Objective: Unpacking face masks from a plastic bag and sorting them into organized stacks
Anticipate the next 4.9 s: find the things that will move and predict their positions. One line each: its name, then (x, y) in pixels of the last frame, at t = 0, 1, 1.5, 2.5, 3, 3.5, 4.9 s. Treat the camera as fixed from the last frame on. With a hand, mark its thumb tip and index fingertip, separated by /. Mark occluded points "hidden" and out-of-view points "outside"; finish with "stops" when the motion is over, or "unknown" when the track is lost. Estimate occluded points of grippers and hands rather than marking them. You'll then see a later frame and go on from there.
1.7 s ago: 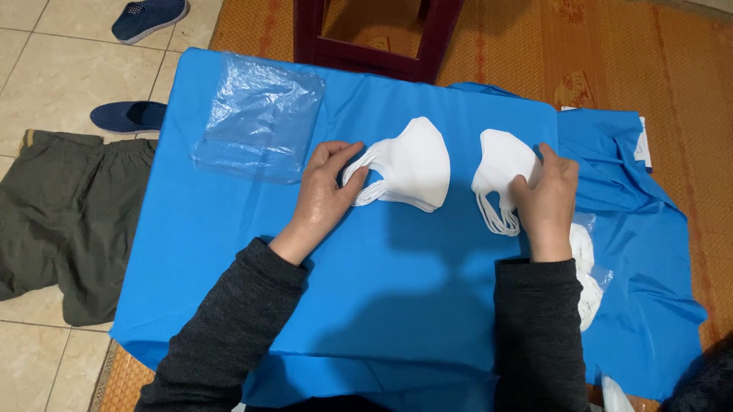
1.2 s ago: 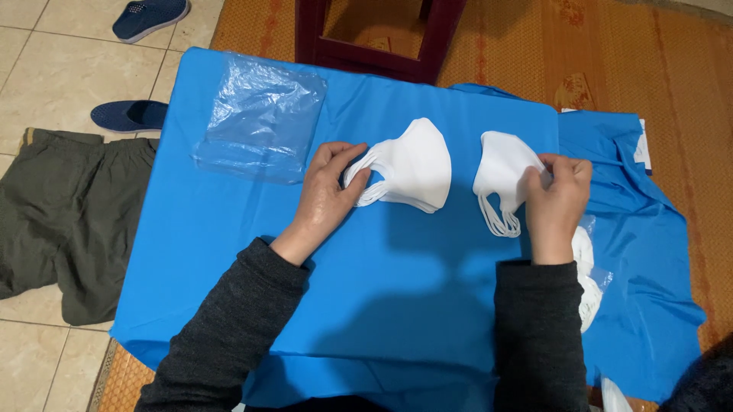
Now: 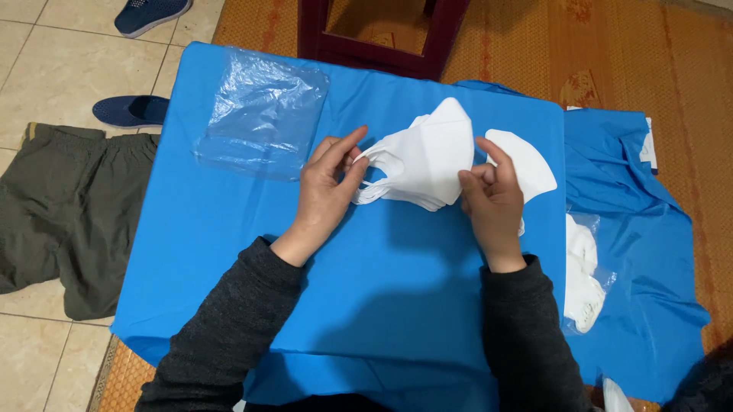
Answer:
white face mask: (521, 165) (521, 165) (521, 165) (506, 176) (442, 179) (426, 157) (422, 162)
left hand: (364, 161)/(363, 127) (362, 168)/(367, 140) (368, 167)/(366, 138) (373, 172)/(370, 140) (411, 237)/(404, 156) (364, 161)/(367, 135) (368, 164)/(365, 134)
right hand: (467, 173)/(479, 140) (462, 170)/(455, 151) (528, 176)/(554, 148) (542, 168)/(544, 164) (483, 187)/(494, 173) (462, 173)/(467, 150) (530, 178)/(555, 145)

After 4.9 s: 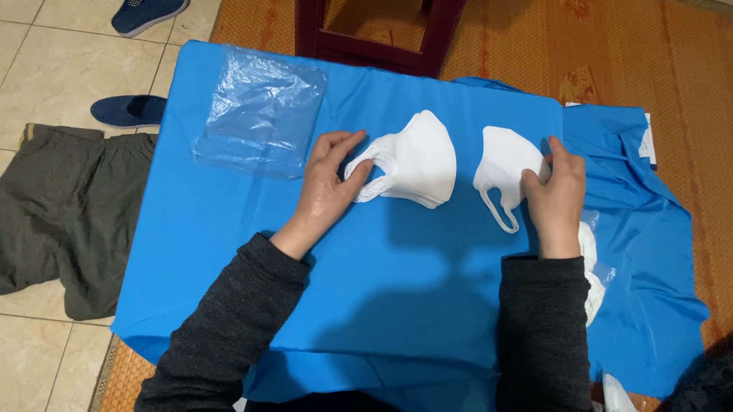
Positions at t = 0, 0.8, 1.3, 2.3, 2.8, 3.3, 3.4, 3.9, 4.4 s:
white face mask: (506, 162) (505, 163) (489, 199) (419, 157) (421, 158) (421, 158) (421, 158) (421, 158) hidden
white face mask: hidden hidden (503, 163) (503, 163) (503, 163) (503, 163) (499, 169) (521, 170) (444, 148)
left hand: (367, 161)/(363, 131) (369, 163)/(365, 133) (388, 188)/(386, 138) (360, 165)/(367, 139) (366, 169)/(364, 139) (371, 166)/(367, 134) (372, 167)/(368, 134) (387, 180)/(378, 133) (371, 167)/(354, 116)
right hand: (529, 173)/(553, 140) (530, 173)/(543, 167) (529, 189)/(536, 189) (452, 171)/(441, 152) (482, 165)/(473, 152) (520, 176)/(544, 147) (518, 176)/(542, 151) (566, 169)/(566, 166) (468, 167)/(486, 139)

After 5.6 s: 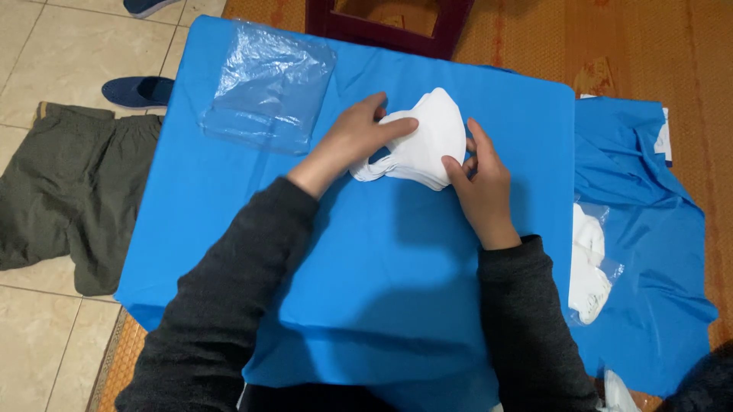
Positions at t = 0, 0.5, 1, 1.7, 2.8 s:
stack of white face masks: (426, 147) (426, 152) (421, 155) (418, 166) (417, 160)
left hand: (419, 124)/(382, 98) (436, 141)/(409, 127) (416, 190)/(416, 128) (424, 189)/(422, 139) (423, 191)/(416, 132)
right hand: (447, 157)/(474, 123) (444, 162)/(473, 124) (431, 185)/(463, 123) (423, 195)/(456, 129) (417, 184)/(449, 127)

